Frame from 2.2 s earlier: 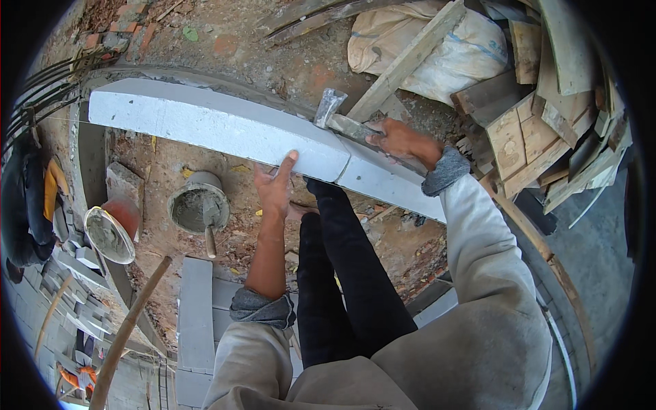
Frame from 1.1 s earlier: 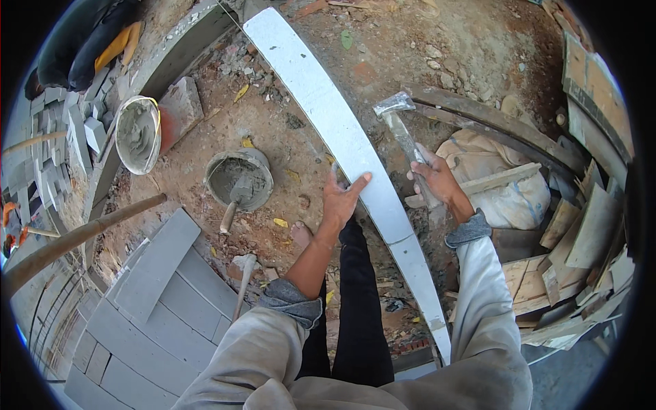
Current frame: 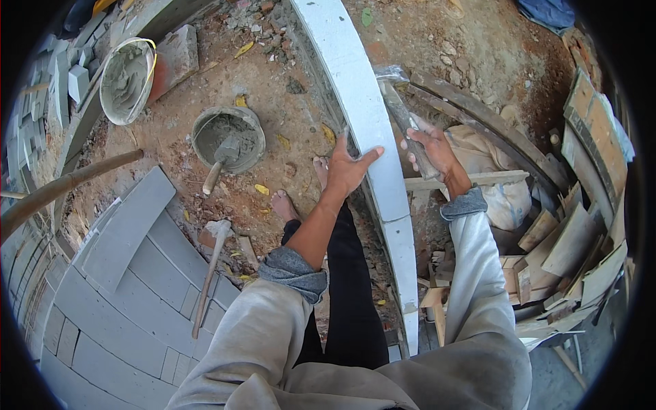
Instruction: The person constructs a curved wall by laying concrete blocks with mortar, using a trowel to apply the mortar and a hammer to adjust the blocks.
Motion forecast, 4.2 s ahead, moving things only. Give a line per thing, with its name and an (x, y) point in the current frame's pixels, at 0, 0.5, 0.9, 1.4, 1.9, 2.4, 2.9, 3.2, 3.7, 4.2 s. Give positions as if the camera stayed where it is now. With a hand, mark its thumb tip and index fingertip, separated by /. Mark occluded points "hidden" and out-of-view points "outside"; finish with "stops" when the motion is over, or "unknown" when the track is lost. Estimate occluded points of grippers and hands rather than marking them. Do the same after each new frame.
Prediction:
hatchet-style hammer with wooden handle: (402, 113) (413, 144) (416, 147) (410, 162) (411, 161) (414, 169) (414, 179) (415, 183) (426, 201) (410, 225)
right hand: (408, 133)/(404, 119) (420, 162)/(418, 145) (420, 166)/(419, 149) (418, 174)/(416, 159) (417, 173)/(412, 164) (420, 184)/(418, 167) (419, 194)/(419, 176) (420, 197)/(419, 179) (413, 234)/(422, 224) (406, 247)/(411, 239)

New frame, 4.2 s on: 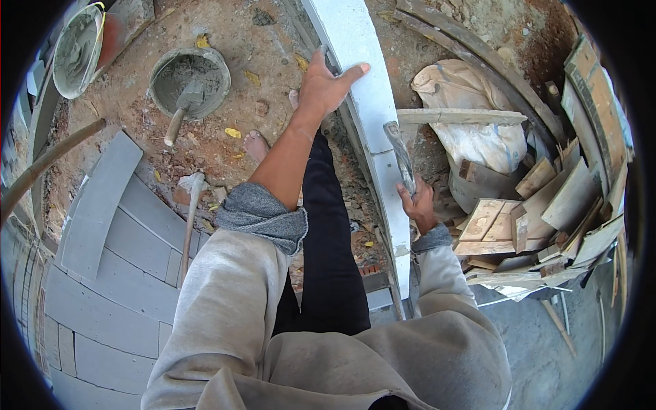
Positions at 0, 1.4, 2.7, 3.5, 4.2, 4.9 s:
hatchet-style hammer with wooden handle: (402, 159) outside outside outside outside outside
left hand: (369, 69)/(323, 49) (365, 73)/(330, 54) (346, 0)/outside outside stops
right hand: (399, 184)/(404, 175) outside outside outside outside outside

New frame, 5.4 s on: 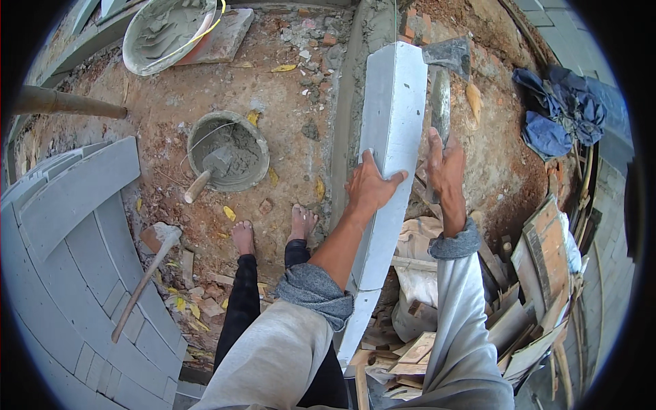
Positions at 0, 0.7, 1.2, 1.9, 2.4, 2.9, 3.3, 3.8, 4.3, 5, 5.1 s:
hatchet-style hammer with wooden handle: (442, 92) (450, 99) (442, 117) (382, 287) (389, 291) (398, 283) (398, 279) (380, 289) (462, 52) (436, 31) (431, 25)
left hand: (406, 177)/(366, 153) (410, 178)/(371, 154) (405, 179)/(367, 154) (401, 175)/(364, 147) (398, 173)/(361, 141) (397, 172)/(350, 135) (396, 172)/(353, 137) (399, 173)/(358, 141) (398, 179)/(361, 150) stops
right hand: (434, 130)/(433, 138) (436, 135)/(436, 139) (429, 156)/(430, 159) (372, 302)/(378, 301) (382, 309)/(379, 308) (399, 291)/(392, 303) (398, 290)/(392, 302) (376, 315)/(385, 308) (479, 73)/(481, 78) (461, 32)/(458, 29) (461, 33)/(457, 29)

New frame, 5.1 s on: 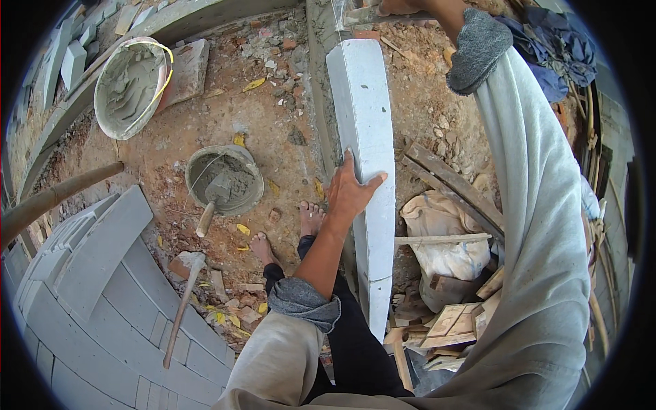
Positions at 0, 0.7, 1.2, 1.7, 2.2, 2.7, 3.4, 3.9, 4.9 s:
hatchet-style hammer with wooden handle: (369, 14) (421, 52) (391, 90) (425, 243) (395, 313) (328, 348) (308, 320) (209, 285) (201, 269)
mortar trowel with wooden handle: (213, 200) (213, 200) (213, 200) (213, 200) (213, 200) (213, 200) (213, 200) (213, 204) (301, 268)
left hand: (384, 178)/(344, 155) (384, 177)/(342, 142) (381, 175)/(343, 140) (378, 117)/(345, 71) (405, 174)/(413, 135) (369, 279)/(386, 254) (300, 306)/(295, 301) (220, 291)/(218, 288) (209, 279)/(205, 272)
right hand: (403, 13)/(399, 10) (437, 82)/(444, 73) (406, 131)/(415, 120) (417, 271)/(419, 263) (383, 333)/(384, 328) (318, 363)/(323, 357) (296, 332)/(298, 328) (203, 234)/(222, 222) (297, 307)/(307, 295)

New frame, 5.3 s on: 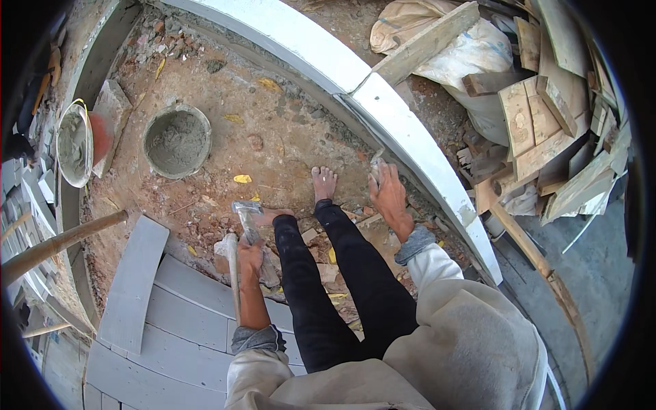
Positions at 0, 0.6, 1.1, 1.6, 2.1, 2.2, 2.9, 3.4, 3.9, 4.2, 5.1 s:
hatchet-style hammer with wooden handle: (250, 230) (266, 233) (265, 243) (263, 253) (250, 258) (246, 259) (213, 251) (191, 251) (210, 253) (230, 234) (230, 240)
mortar trowel with wooden handle: (369, 138) (370, 145) (412, 140) (414, 131) (411, 117) (419, 139) (401, 152) (401, 142) (413, 138) (426, 113) (390, 126)
left hand: (260, 240)/(255, 234) (280, 245)/(274, 239) (279, 254)/(273, 250) (278, 261)/(273, 256) (262, 265)/(257, 259) (259, 265)/(253, 258) (219, 260)/(216, 255) (201, 260)/(199, 256) (218, 263)/(217, 257) (239, 250)/(234, 242) (243, 253)/(236, 243)
right hand: (372, 179)/(379, 160) (376, 177)/(383, 158) (426, 181)/(425, 173) (431, 161)/(436, 167) (429, 152)/(435, 161) (434, 174)/(442, 175) (380, 194)/(401, 192) (386, 196)/(399, 191) (415, 178)/(427, 156) (441, 158)/(445, 136) (410, 151)/(395, 163)

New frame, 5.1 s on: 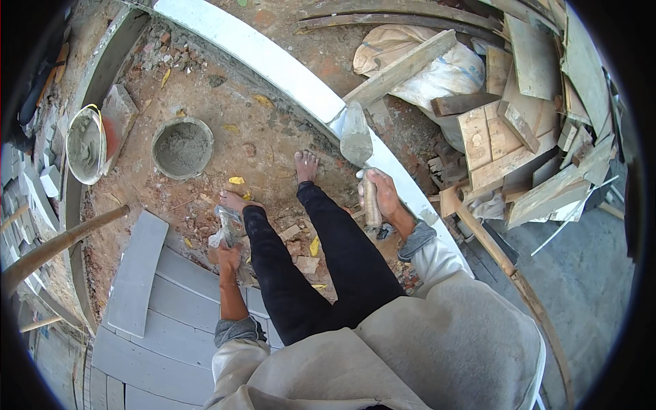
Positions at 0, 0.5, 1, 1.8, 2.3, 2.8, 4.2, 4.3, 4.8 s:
hatchet-style hammer with wooden handle: (229, 232) (207, 226) (169, 227) (173, 235) (170, 229) (158, 197) (192, 211) (194, 208) (198, 212)
mortar trowel with wooden handle: (359, 149) (341, 154) (328, 168) (343, 54) (368, 101) (395, 148) (305, 61) (292, 53) (268, 33)
left hand: (239, 242)/(234, 234) (216, 238)/(213, 233) (178, 237)/(177, 230) (180, 244)/(177, 238) (175, 243)/(174, 237) (161, 215)/(159, 209) (197, 227)/(194, 224) (201, 224)/(198, 222) (208, 225)/(206, 221)
right hand: (371, 170)/(360, 177) (347, 176)/(339, 187) (339, 182)/(331, 194) (362, 102)/(377, 95) (372, 139)/(384, 127) (392, 180)/(401, 177) (321, 76)/(328, 83) (311, 67)/(316, 74) (282, 43)/(291, 52)

